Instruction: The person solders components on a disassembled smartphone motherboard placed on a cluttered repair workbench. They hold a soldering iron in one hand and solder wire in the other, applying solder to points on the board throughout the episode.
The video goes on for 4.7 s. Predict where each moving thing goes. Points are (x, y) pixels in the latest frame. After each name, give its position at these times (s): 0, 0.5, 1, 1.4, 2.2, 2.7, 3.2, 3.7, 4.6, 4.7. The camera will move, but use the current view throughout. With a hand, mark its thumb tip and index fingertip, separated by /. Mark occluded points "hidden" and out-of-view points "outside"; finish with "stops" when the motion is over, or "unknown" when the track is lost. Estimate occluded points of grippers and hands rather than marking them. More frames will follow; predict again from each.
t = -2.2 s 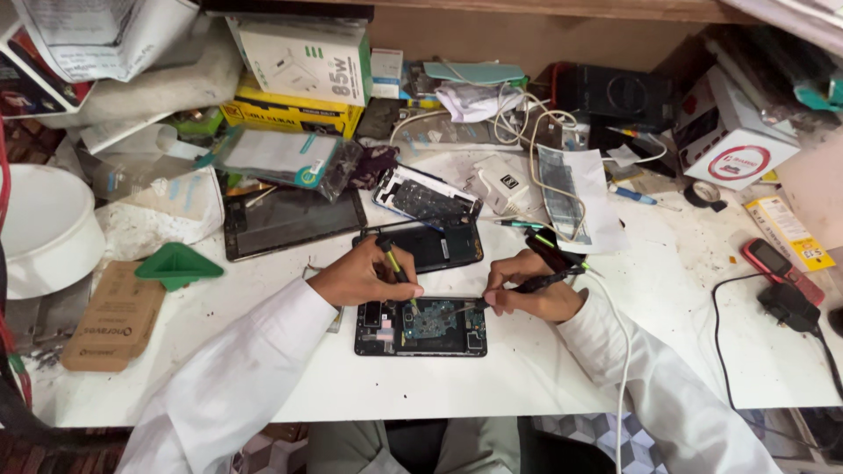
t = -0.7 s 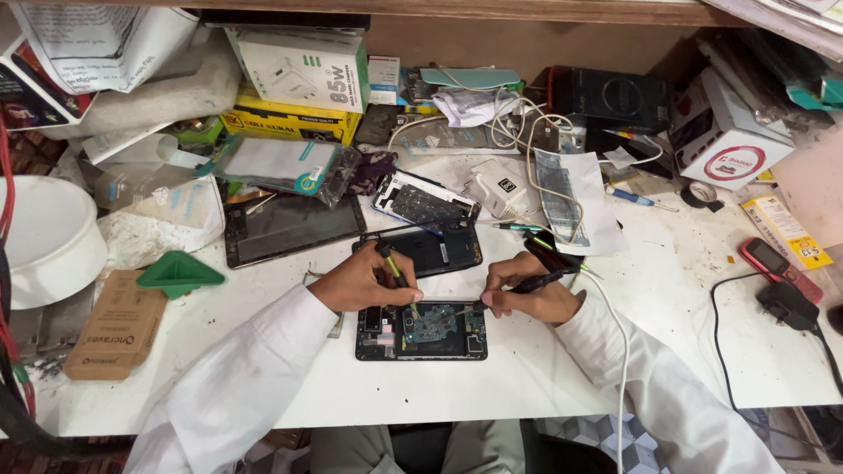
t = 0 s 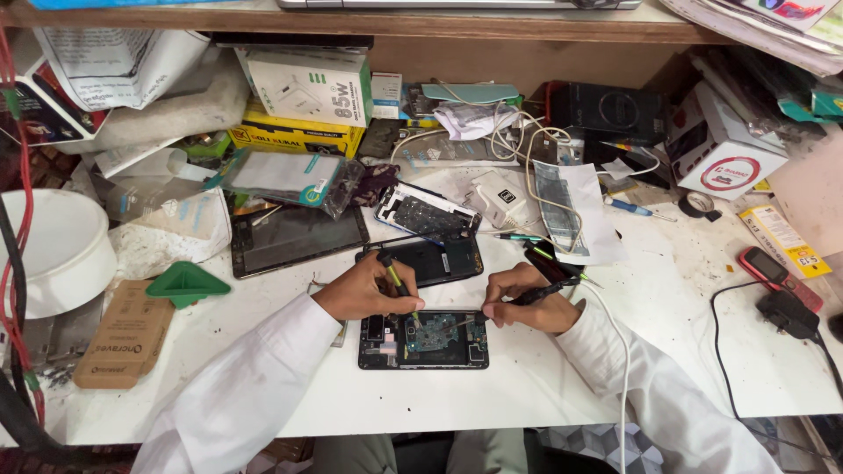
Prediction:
right hand: (488, 311)/(496, 316) (489, 312)/(500, 317) (488, 309)/(503, 316) (490, 309)/(499, 314) (489, 311)/(499, 316) (486, 319)/(493, 320) (486, 329)/(490, 329) (488, 323)/(488, 326) stops

